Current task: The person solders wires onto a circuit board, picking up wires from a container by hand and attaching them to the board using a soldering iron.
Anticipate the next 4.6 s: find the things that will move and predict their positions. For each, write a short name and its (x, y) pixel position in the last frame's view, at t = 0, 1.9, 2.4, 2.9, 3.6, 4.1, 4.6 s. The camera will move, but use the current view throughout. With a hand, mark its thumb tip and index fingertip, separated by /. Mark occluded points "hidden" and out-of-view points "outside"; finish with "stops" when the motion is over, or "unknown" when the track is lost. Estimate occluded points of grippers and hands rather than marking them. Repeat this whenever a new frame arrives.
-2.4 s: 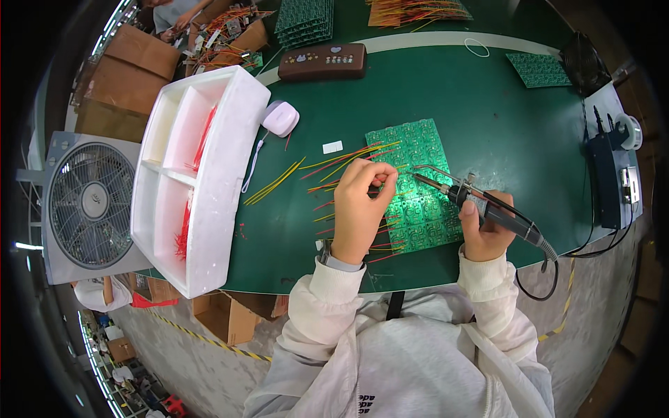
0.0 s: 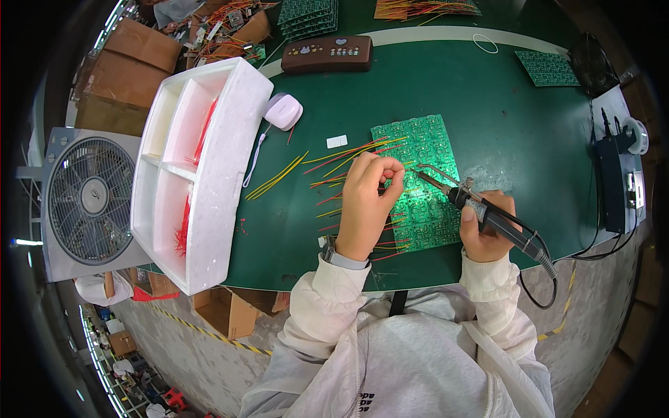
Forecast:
soldering iron: (482, 210) (483, 208) (484, 208) (488, 209) (502, 201) (514, 198) (502, 200)
thin red wire: (401, 164) hidden (401, 164) (392, 167) (376, 171) stops
right hand: (461, 206)/(478, 198) (465, 204)/(478, 199) (465, 204)/(479, 197) (466, 206)/(483, 197) (479, 199)/(497, 187) (502, 199)/(512, 185) (488, 203)/(501, 186)

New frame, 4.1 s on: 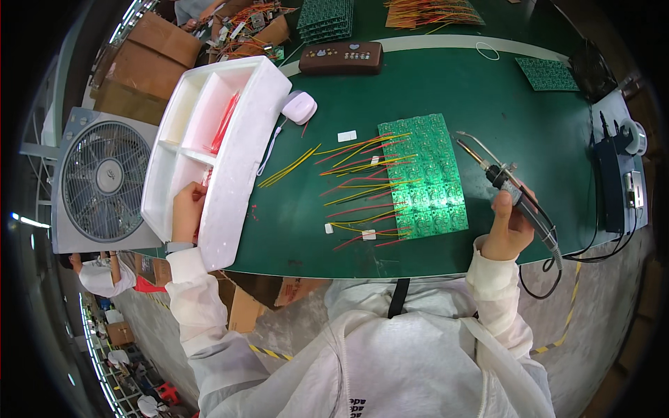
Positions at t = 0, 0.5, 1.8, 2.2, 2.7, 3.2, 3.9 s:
soldering iron: (511, 192) (500, 193) (495, 216) (493, 220) (490, 220) stops
thin red wire: hidden (197, 196) (410, 188) stops
left hand: (206, 196)/(205, 190) (200, 184)/(199, 186) (407, 193)/(406, 187) stops
right hand: (500, 192)/(509, 181) (486, 195)/(499, 180) (484, 216)/(498, 206) (479, 220)/(494, 217) unknown

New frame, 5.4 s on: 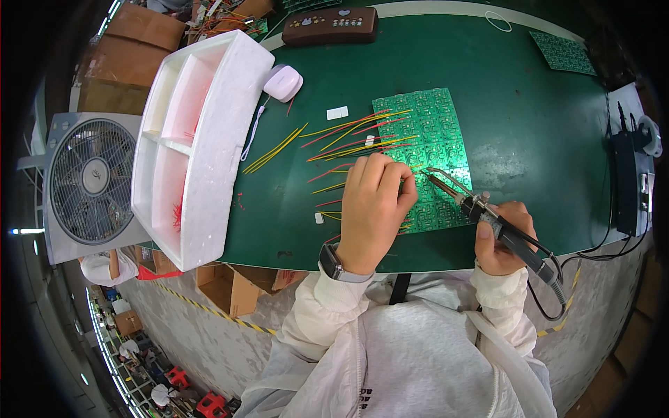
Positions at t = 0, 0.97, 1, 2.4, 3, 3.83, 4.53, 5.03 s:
soldering iron: (493, 223) (519, 200) (514, 204) (509, 225) (504, 221) (501, 223) (494, 228) (494, 226)
thin red wire: (412, 171) (372, 162) stops
left hand: (404, 181)/(403, 176) (192, 192)/(191, 188) (192, 190)/(191, 187) (410, 194)/(407, 189) unknown
right hand: (477, 222)/(497, 211) (500, 205)/(521, 189) (500, 209)/(521, 193) (505, 225)/(512, 213) (498, 223)/(507, 214) (490, 230)/(504, 217) (480, 237)/(500, 220) (479, 235)/(498, 220)

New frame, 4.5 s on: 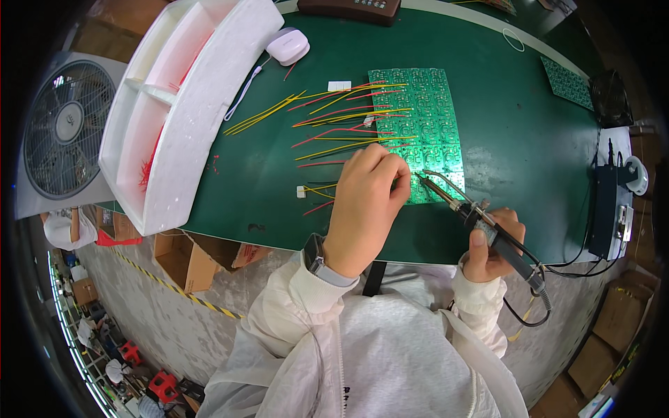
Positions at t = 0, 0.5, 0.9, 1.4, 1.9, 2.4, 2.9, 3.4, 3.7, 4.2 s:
soldering iron: (484, 226) (484, 224) (485, 222) (492, 222) (487, 221) (516, 214) (489, 225) stops
right hand: (470, 233)/(490, 219) (469, 230)/(488, 219) (471, 226)/(488, 217) (479, 227)/(496, 217) (474, 225)/(492, 215) (510, 219)/(519, 211) (478, 227)/(494, 221) stops

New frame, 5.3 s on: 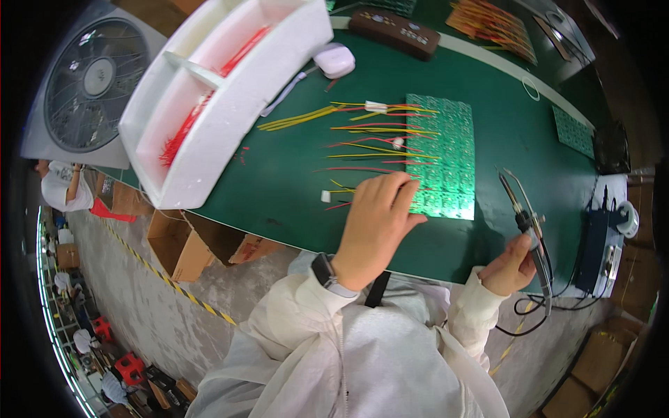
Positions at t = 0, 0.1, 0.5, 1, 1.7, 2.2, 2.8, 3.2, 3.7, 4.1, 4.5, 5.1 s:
soldering iron: (529, 234) (530, 234) (528, 236) (519, 237) (508, 232) (507, 229) (504, 248) (500, 255) (497, 254) (496, 254) stops
green circuit board panel: (440, 157) (446, 153) (452, 149) stops
thin red wire: hidden hidden hidden (210, 101) (361, 211) (360, 204) (436, 200) stops
left hand: (418, 218)/(419, 185) (424, 215)/(425, 179) (199, 100)/(199, 94) (211, 105)/(210, 106) (352, 216)/(357, 210) (350, 214)/(353, 209) (430, 205)/(432, 199) (432, 207)/(432, 201) stops
right hand: (529, 237)/(531, 227) (527, 239)/(529, 228) (526, 240)/(533, 226) (519, 243)/(523, 227) (506, 237)/(511, 226) (506, 233)/(511, 223) (497, 245)/(508, 245) (492, 255)/(502, 256) (489, 254)/(499, 255) unknown

